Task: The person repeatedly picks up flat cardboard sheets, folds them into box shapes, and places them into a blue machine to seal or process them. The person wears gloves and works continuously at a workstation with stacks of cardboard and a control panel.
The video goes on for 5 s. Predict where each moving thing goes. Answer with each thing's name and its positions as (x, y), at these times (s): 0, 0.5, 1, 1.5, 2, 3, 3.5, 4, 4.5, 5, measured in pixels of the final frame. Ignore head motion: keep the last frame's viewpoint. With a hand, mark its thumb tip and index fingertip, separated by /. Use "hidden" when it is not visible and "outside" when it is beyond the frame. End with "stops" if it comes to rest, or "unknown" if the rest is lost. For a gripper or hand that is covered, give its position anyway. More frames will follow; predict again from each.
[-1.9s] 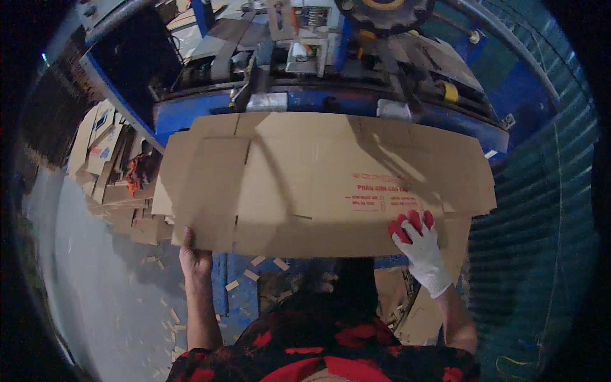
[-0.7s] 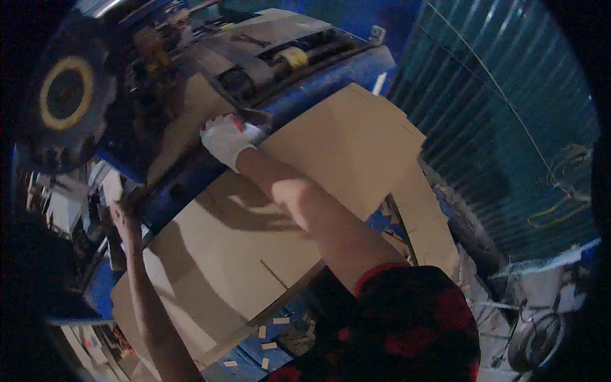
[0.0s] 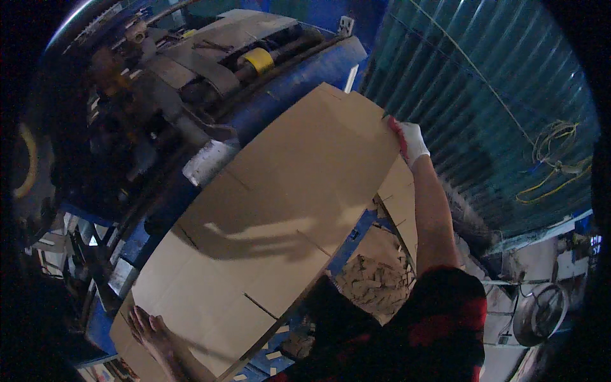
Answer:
cardboard box blank with red print: (263, 224) (263, 224) (263, 224) (263, 224) (230, 271) (225, 275) (232, 296) (181, 243) (161, 216) hidden
small cardboard scrap: hidden (369, 82) (346, 84) hidden hidden hidden hidden hidden hidden hidden
right hand: (392, 119)/(389, 123) (366, 86)/(371, 87) (347, 83)/(352, 83) (415, 146)/(419, 140) (387, 170)/(391, 156) (378, 197)/(372, 181) (334, 294)/(305, 296) (254, 242)/(227, 248) (232, 196)/(205, 200) (279, 204)/(260, 184)

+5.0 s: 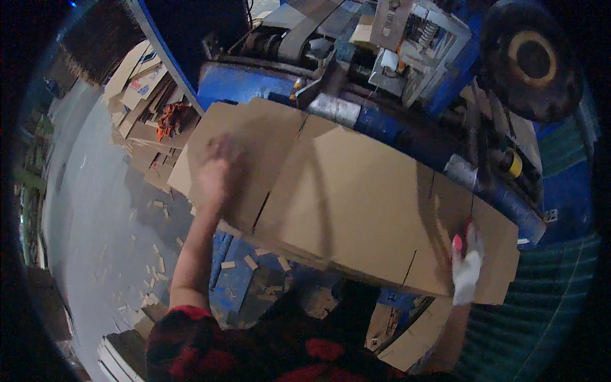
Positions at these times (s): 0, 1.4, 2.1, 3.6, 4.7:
cardboard box blank with red print: (344, 196) (389, 187) hidden hidden hidden
cardboard box blank with red print: hidden (365, 252) (365, 252) (398, 179) hidden
left hand: (243, 158)/(232, 139) (290, 190)/(309, 166) (293, 151)/(292, 132) (307, 184)/(320, 156) (219, 149)/(209, 133)
right hand: (457, 241)/(468, 223) (431, 257)/(421, 238) (469, 216)/(480, 197) (424, 242)/(417, 222) (512, 247)/(525, 252)

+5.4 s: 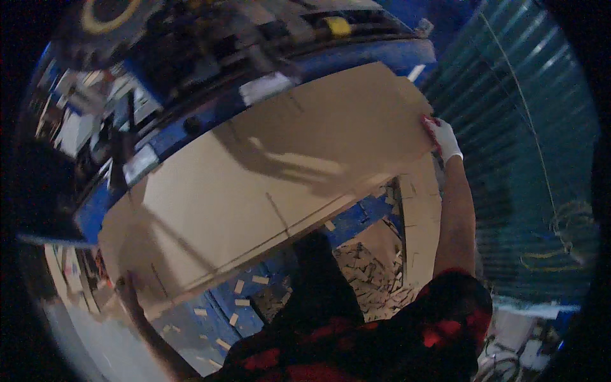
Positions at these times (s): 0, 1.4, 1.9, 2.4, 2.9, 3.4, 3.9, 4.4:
cardboard box blank with red print: (263, 181) (243, 196) (241, 195) (201, 137) (183, 68) hidden hidden hidden
cardboard box blank with red print: hidden (132, 269) (132, 269) (132, 269) (132, 269) (212, 215) (226, 216) (210, 208)
left hand: (129, 273)/(130, 277) (189, 292)/(173, 273) (189, 280)/(180, 258) (157, 208)/(150, 183) (145, 187)/(133, 168) (156, 301)/(139, 302) (138, 290)/(127, 285) (177, 265)/(162, 244)
right hand: (427, 120)/(430, 116) (325, 244)/(306, 233) (306, 231)/(281, 228) (266, 146)/(236, 146) (257, 85)/(242, 69) (366, 199)/(369, 172) (406, 170)/(422, 157) (318, 212)/(291, 209)

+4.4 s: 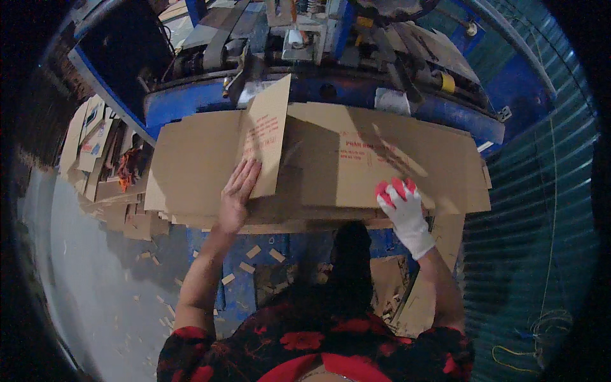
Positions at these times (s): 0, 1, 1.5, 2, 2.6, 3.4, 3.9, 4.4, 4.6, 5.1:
cardboard box blank with red print: (200, 167) (200, 167) (362, 195) (369, 195) (362, 197) (313, 214) (310, 227) (298, 239) (298, 243) (305, 238)
small cardboard scrap: hidden hidden (500, 215) (500, 215) (487, 212) (491, 204) (493, 200) hidden hidden hidden
left hand: (252, 190)/(257, 162) (230, 128)/(229, 118) (174, 207)/(160, 200) (168, 190)/(158, 180) (148, 196)/(153, 192) (140, 216)/(135, 198) (140, 216)/(134, 201) (140, 219)/(134, 206) (142, 218)/(135, 207) (147, 213)/(141, 203)
right hand: (391, 208)/(378, 194) (405, 123)/(410, 102) (454, 233)/(482, 234) (468, 239)/(476, 238) (481, 217)/(482, 223) (480, 198)/(481, 199) (490, 209)/(490, 211) (472, 147)/(477, 149) (471, 149)/(472, 155) (512, 216)/(520, 224)

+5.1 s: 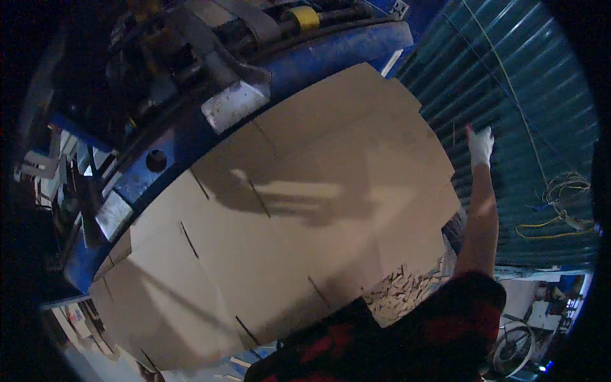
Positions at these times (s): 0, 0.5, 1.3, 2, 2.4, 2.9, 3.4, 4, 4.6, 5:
cardboard box blank with red print: (272, 258) (248, 261) (213, 278) (141, 131) hidden hidden hidden hidden hidden hidden
cardboard box blank with red print: (263, 145) (263, 145) (263, 145) (263, 145) (263, 145) (225, 248) (209, 276) (170, 162) hidden hidden
left hand: (145, 349)/(135, 344) (160, 369)/(159, 361) (189, 342)/(167, 330) (118, 195)/(103, 170) (140, 294)/(126, 291) (155, 341)/(144, 344) (164, 344)/(133, 346) (125, 245)/(112, 224) (41, 246)/(31, 245) unknown
right hand: (468, 124)/(482, 126) (410, 210)/(429, 197) (332, 270)/(305, 272) (231, 115)/(198, 107) (335, 162)/(337, 120) (420, 209)/(423, 195) (330, 289)/(307, 289) (232, 156)/(204, 162) (276, 178)/(265, 150) (312, 210)/(313, 185)

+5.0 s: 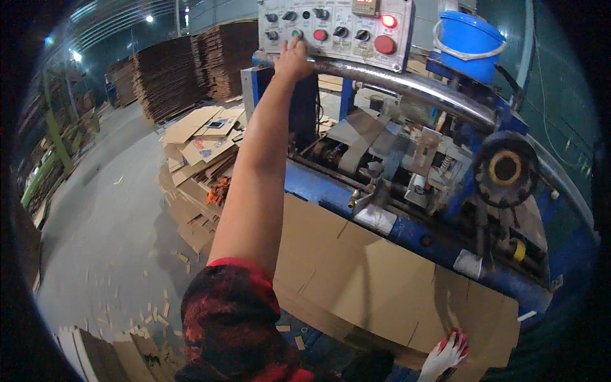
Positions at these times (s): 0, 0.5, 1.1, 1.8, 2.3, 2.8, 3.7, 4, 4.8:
cardboard box blank with red print: (372, 282) (372, 282) (391, 288) (393, 300) (406, 263) (421, 221) hidden hidden hidden
left hand: (306, 63)/(296, 47) (292, 42)/(288, 33) (260, 231)/(256, 220) (264, 267)/(259, 246) (340, 268)/(359, 255) (366, 212)/(376, 199) (342, 259)/(338, 242) (339, 245)/(334, 235) (331, 243)/(328, 232)
right hand: (443, 341)/(457, 331) (444, 340)/(459, 329) (446, 338)/(459, 330) (455, 376)/(475, 365) (444, 326)/(439, 307) (462, 263)/(461, 251) (463, 275)/(466, 266) (463, 265)/(466, 257) (457, 267)/(461, 256)

